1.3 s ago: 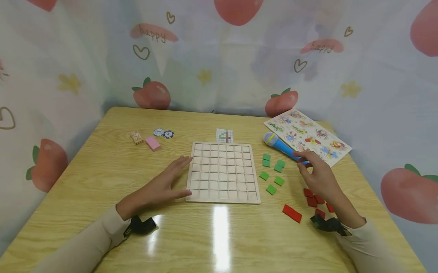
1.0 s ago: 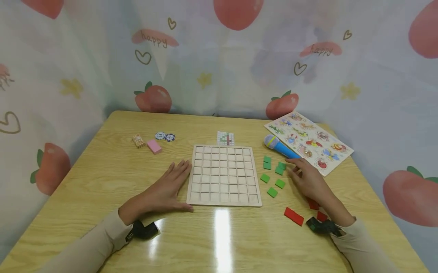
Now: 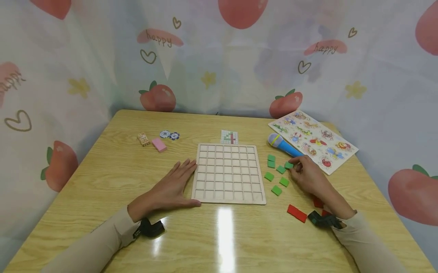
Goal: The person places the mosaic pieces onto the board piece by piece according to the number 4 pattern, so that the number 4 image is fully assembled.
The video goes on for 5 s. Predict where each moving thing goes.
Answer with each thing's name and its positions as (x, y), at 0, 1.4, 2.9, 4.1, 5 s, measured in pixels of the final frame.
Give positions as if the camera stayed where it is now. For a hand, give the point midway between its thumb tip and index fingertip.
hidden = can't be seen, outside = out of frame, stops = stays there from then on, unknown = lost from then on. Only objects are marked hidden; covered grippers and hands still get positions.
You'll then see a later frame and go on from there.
dark green square tile: (289, 165) (233, 149) stops
dark green square tile: (271, 164) (271, 164) (271, 164) (228, 155) (226, 154)
right hand: (291, 167) (241, 150) (273, 166) (229, 157) (260, 161)

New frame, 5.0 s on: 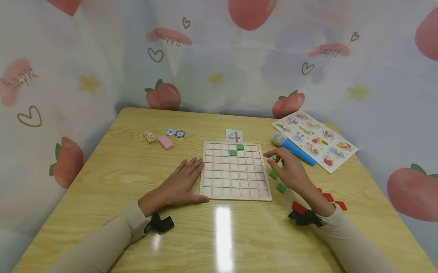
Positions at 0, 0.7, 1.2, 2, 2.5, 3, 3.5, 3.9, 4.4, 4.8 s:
light green square tile: (273, 174) (274, 174) (255, 164) (226, 159) stops
light green square tile: (281, 187) (281, 187) (281, 187) (281, 187) (281, 187) (281, 187) (282, 185) (283, 186) (245, 170) (220, 164)
right hand: (267, 159) (277, 176) (257, 166) (227, 162) (228, 162) (275, 176) (280, 186) (281, 189) (245, 174) (218, 167)

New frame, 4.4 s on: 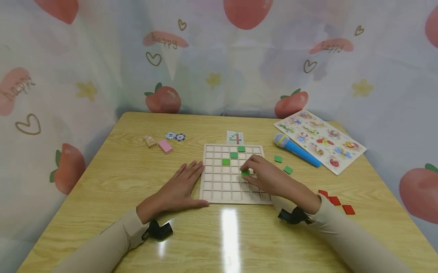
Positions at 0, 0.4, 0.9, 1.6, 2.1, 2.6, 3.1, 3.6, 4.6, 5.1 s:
light green square tile: (245, 173) (219, 167) stops
dark green square tile: (278, 159) (278, 159) (278, 159) (278, 159) (278, 159) (279, 157) (239, 166) (216, 175) stops
right hand: (245, 177) (217, 170) (217, 172) (281, 152) (284, 156) (282, 157) (243, 167) (220, 180) (293, 162) (292, 167)

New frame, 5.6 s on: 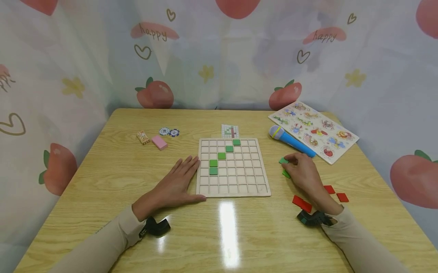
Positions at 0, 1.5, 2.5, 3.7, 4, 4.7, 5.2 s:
dark green square tile: (283, 161) (233, 167) (223, 171) stops
light green square tile: (286, 174) (286, 174) (286, 174) (287, 172) (287, 172) (243, 169) (231, 170)
right hand: (286, 161) (235, 170) (226, 168) (291, 172) (290, 174) (245, 173) (232, 175)

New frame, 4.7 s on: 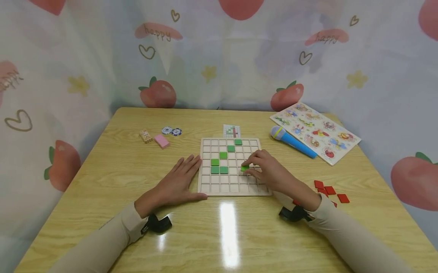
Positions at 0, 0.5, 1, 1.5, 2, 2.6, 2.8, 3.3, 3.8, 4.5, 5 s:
light green square tile: (244, 168) (233, 169) stops
red square tile: (330, 190) (330, 190) (330, 190) (330, 190) (330, 190) (331, 190) (330, 190) (294, 161) (239, 148) stops
right hand: (247, 172) (233, 174) (265, 165) (334, 181) (344, 189) (332, 192) (332, 191) (296, 165) (241, 151) (256, 152) (314, 201)

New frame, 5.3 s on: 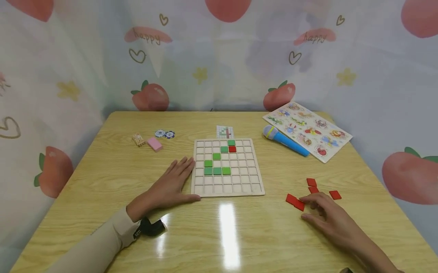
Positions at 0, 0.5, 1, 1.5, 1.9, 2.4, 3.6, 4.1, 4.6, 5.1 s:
red square tile: (300, 205) (298, 200) (260, 161) (233, 156) stops
red square tile: (291, 199) (291, 199) (291, 199) (291, 199) (291, 199) hidden (283, 186) (245, 159) (233, 162) (234, 162)
right hand: (303, 210) (300, 202) (262, 163) (235, 157) (235, 157) (249, 162) (282, 189) (246, 162) (234, 164) (245, 161)

